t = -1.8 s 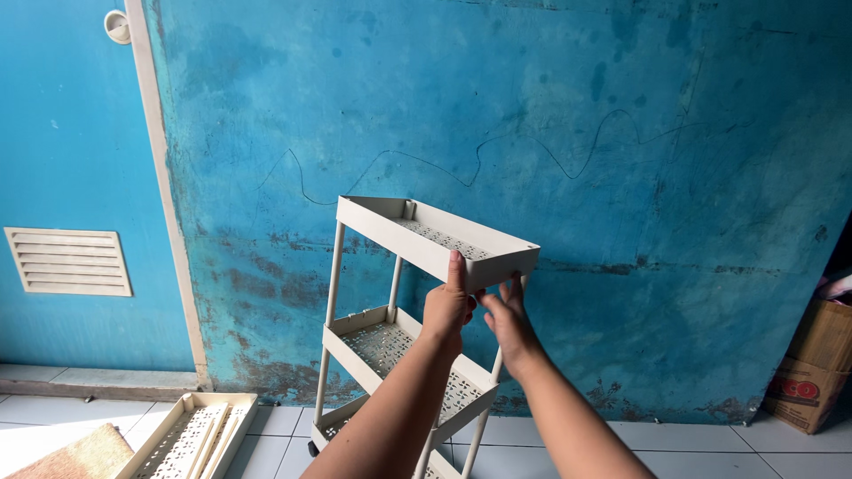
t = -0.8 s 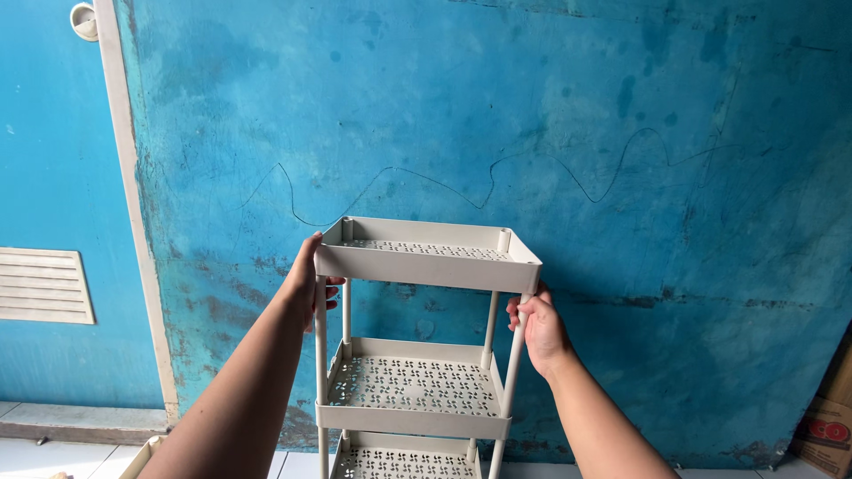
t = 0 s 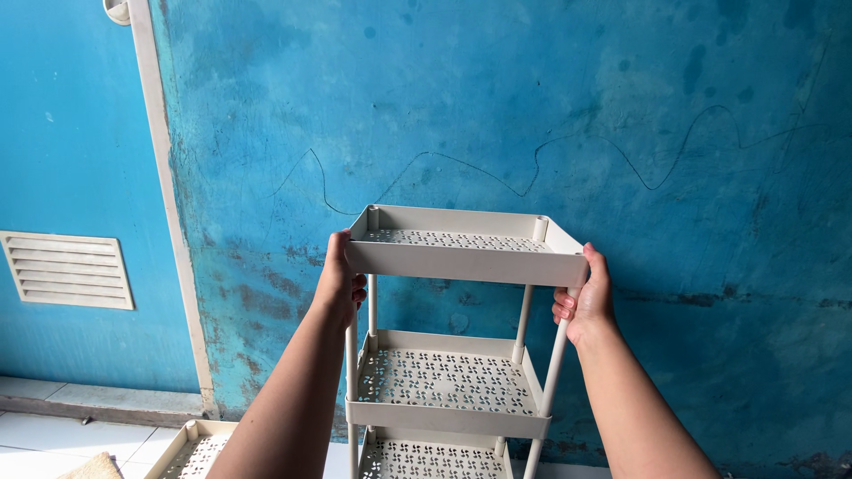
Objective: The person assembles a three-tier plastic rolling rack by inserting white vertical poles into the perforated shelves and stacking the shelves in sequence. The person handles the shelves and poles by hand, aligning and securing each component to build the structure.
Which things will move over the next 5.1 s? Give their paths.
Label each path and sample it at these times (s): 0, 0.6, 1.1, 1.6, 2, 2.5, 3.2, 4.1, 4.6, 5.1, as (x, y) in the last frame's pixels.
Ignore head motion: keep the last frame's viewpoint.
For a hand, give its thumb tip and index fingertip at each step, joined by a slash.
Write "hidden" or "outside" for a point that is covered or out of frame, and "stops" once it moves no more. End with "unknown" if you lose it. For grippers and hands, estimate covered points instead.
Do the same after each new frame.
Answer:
white three-tier rolling rack: (446, 378) (407, 402) (385, 394) (382, 401) (387, 401) (407, 387) (434, 368) stops
left hand: (345, 232)/(358, 257) (370, 225)/(294, 231) (331, 250)/(307, 243) (326, 253)/(303, 240) (329, 247)/(303, 233) (366, 239)/(329, 222) (449, 277)/(414, 237) (318, 418)/(300, 364) outside outside
right hand: (591, 245)/(552, 274) (506, 304)/(476, 337) (520, 229)/(485, 278) (504, 242)/(488, 278) (514, 238)/(491, 271) (455, 372)/(506, 312) (536, 314)/(555, 277) (430, 372)/(438, 329) outside/(223, 459) outside

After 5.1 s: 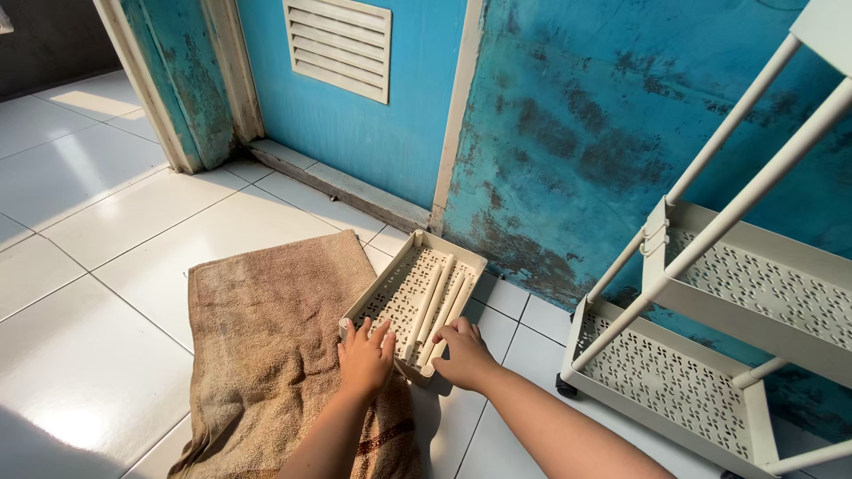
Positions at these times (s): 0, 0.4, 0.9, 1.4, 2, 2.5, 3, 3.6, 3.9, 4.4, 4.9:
white three-tier rolling rack: (745, 279) (745, 279) (745, 279) (745, 279) (745, 279) (745, 279) (745, 279) (750, 243) (741, 249) (716, 255) (729, 267)
white plastic pole: (437, 298) (437, 298) (447, 303) (430, 317) (584, 278) outside outside outside outside outside outside
left hand: (392, 336)/(387, 320) (390, 337)/(383, 343) (403, 361)/(391, 342) (383, 334)/(366, 311) (565, 328)/(546, 321) outside outside outside outside (805, 45)/(785, 47) (816, 37)/(793, 39)
right hand: (436, 363)/(437, 344) (411, 349)/(422, 347) (405, 365)/(427, 362) (456, 335)/(456, 341) (687, 255)/(670, 268) outside unknown

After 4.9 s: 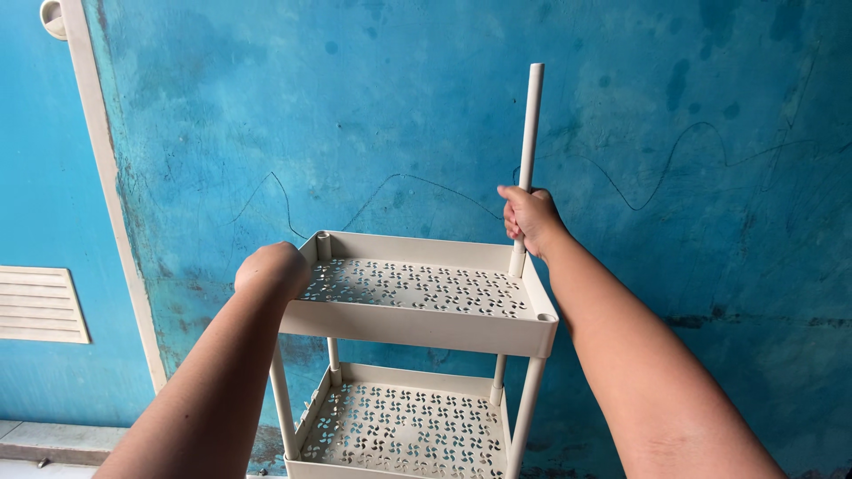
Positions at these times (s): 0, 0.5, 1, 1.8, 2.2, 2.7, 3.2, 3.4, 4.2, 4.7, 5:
white three-tier rolling rack: (406, 392) (404, 395) (407, 379) (412, 378) (409, 380) (409, 382) (406, 392) (408, 390) (432, 407) stops
white plastic pole: (527, 160) (534, 168) (534, 173) (533, 175) (534, 176) (535, 177) (535, 176) (532, 175) (515, 201) stops
left hand: (287, 276)/(292, 273) (294, 272)/(296, 270) (298, 269)/(301, 267) (303, 270)/(305, 265) (303, 269)/(305, 266) (303, 268)/(305, 265) (302, 265)/(304, 264) (302, 264)/(303, 262) (308, 242)/(308, 228) (144, 388)/(147, 363) outside/(16, 473)
right hand: (501, 183)/(520, 204) (512, 195)/(516, 212) (510, 169)/(525, 194) (510, 180)/(513, 206) (513, 182)/(518, 202) (510, 189)/(523, 207) (517, 190)/(519, 208) (511, 194)/(514, 213) (553, 235)/(566, 227) (354, 321)/(360, 298) (160, 450)/(158, 430)

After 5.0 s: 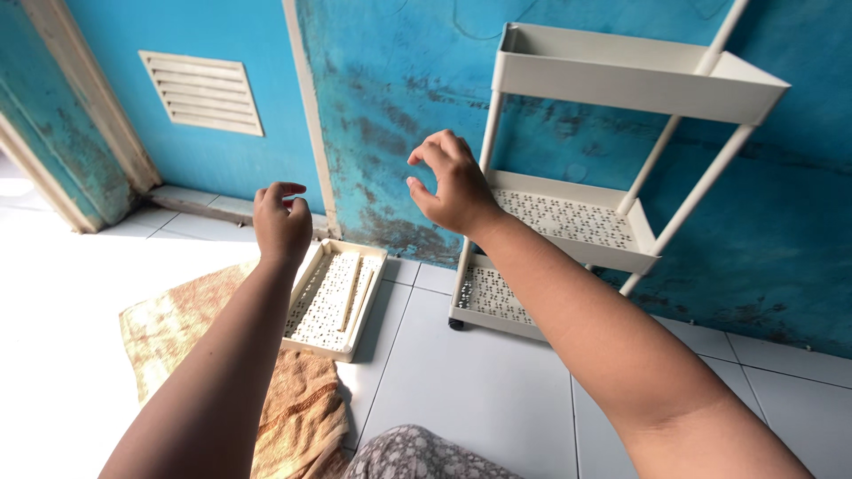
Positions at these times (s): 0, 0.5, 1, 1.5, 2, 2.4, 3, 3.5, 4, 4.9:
white three-tier rolling rack: (572, 220) (572, 220) (572, 220) (572, 220) (572, 220) (572, 220) (572, 220) (572, 220) (572, 220) (543, 220)
white plastic pole: (351, 291) (351, 291) (351, 291) (339, 292) (330, 301) (330, 298) (362, 270) (472, 192) (650, 115) outside
left hand: (294, 202)/(301, 192) (284, 306)/(287, 297) (300, 338)/(280, 322) (300, 337)/(286, 325) (300, 336)/(286, 324) (301, 336)/(286, 324) (335, 308)/(305, 277) (440, 214)/(424, 217) (599, 161)/(575, 161) (539, 35)/(524, 42)
right hand: (413, 181)/(414, 165) (349, 299)/(351, 289) (343, 334)/(341, 323) (333, 341)/(335, 330) (336, 335)/(336, 321) (333, 336)/(338, 321) (404, 272)/(402, 270) (540, 170)/(531, 171) (666, 117)/(648, 130) outside

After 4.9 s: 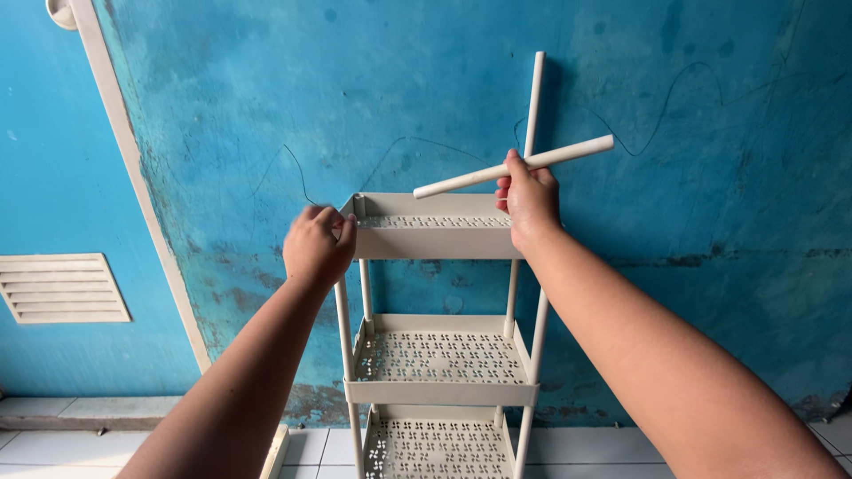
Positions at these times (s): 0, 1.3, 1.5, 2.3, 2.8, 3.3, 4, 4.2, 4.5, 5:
white three-tier rolling rack: (442, 354) (463, 351) (463, 346) (477, 320) (482, 316) (480, 339) (474, 371) (477, 376) (479, 379) (477, 372)
white plastic pole: (514, 166) (385, 131) (377, 123) (352, 120) (353, 128) (341, 123) (308, 120) (313, 117) (318, 118) (311, 113)
left hand: (349, 217)/(340, 222) (345, 219)/(343, 235) (342, 217)/(344, 233) (339, 218)/(349, 232) (344, 221)/(357, 230) (344, 231)/(354, 242) (321, 265)/(335, 274) stops
right hand: (508, 152)/(505, 172) (363, 116)/(373, 136) (351, 108)/(362, 127) (328, 113)/(332, 117) (339, 122)/(341, 126) (317, 120)/(321, 132) (251, 134)/(304, 153) (265, 130)/(299, 156) (278, 127)/(293, 164) (275, 108)/(290, 144)

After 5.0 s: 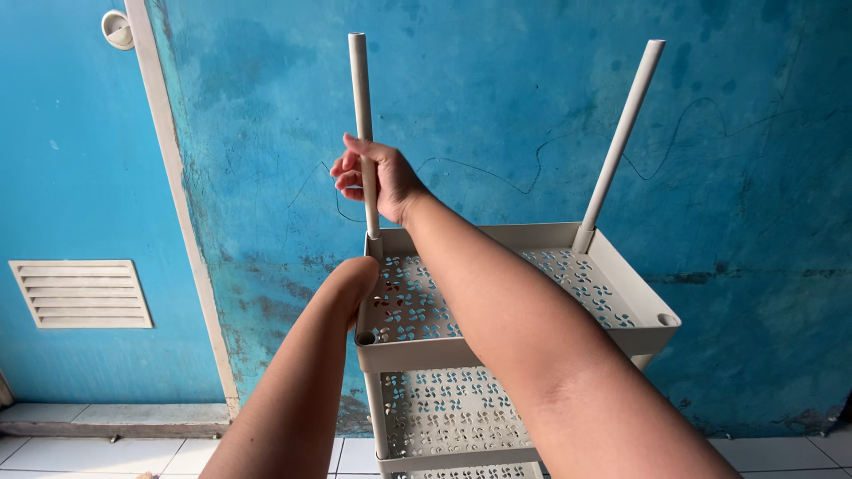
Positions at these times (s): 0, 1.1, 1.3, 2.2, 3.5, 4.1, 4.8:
white three-tier rolling rack: (493, 383) (502, 370) (488, 365) (463, 363) (457, 368) (464, 365) (484, 367)
left hand: (374, 273)/(384, 282) (377, 256)/(386, 263) (385, 245)/(392, 251) (413, 249)/(401, 247) (443, 241)/(427, 261) (427, 278)/(407, 230) (245, 429)/(220, 389)
right hand: (351, 134)/(361, 165) (352, 154)/(360, 169) (365, 215)/(384, 208) (503, 282)/(506, 248) (579, 258)/(592, 241) (550, 302)/(583, 258) (331, 443)/(313, 415)

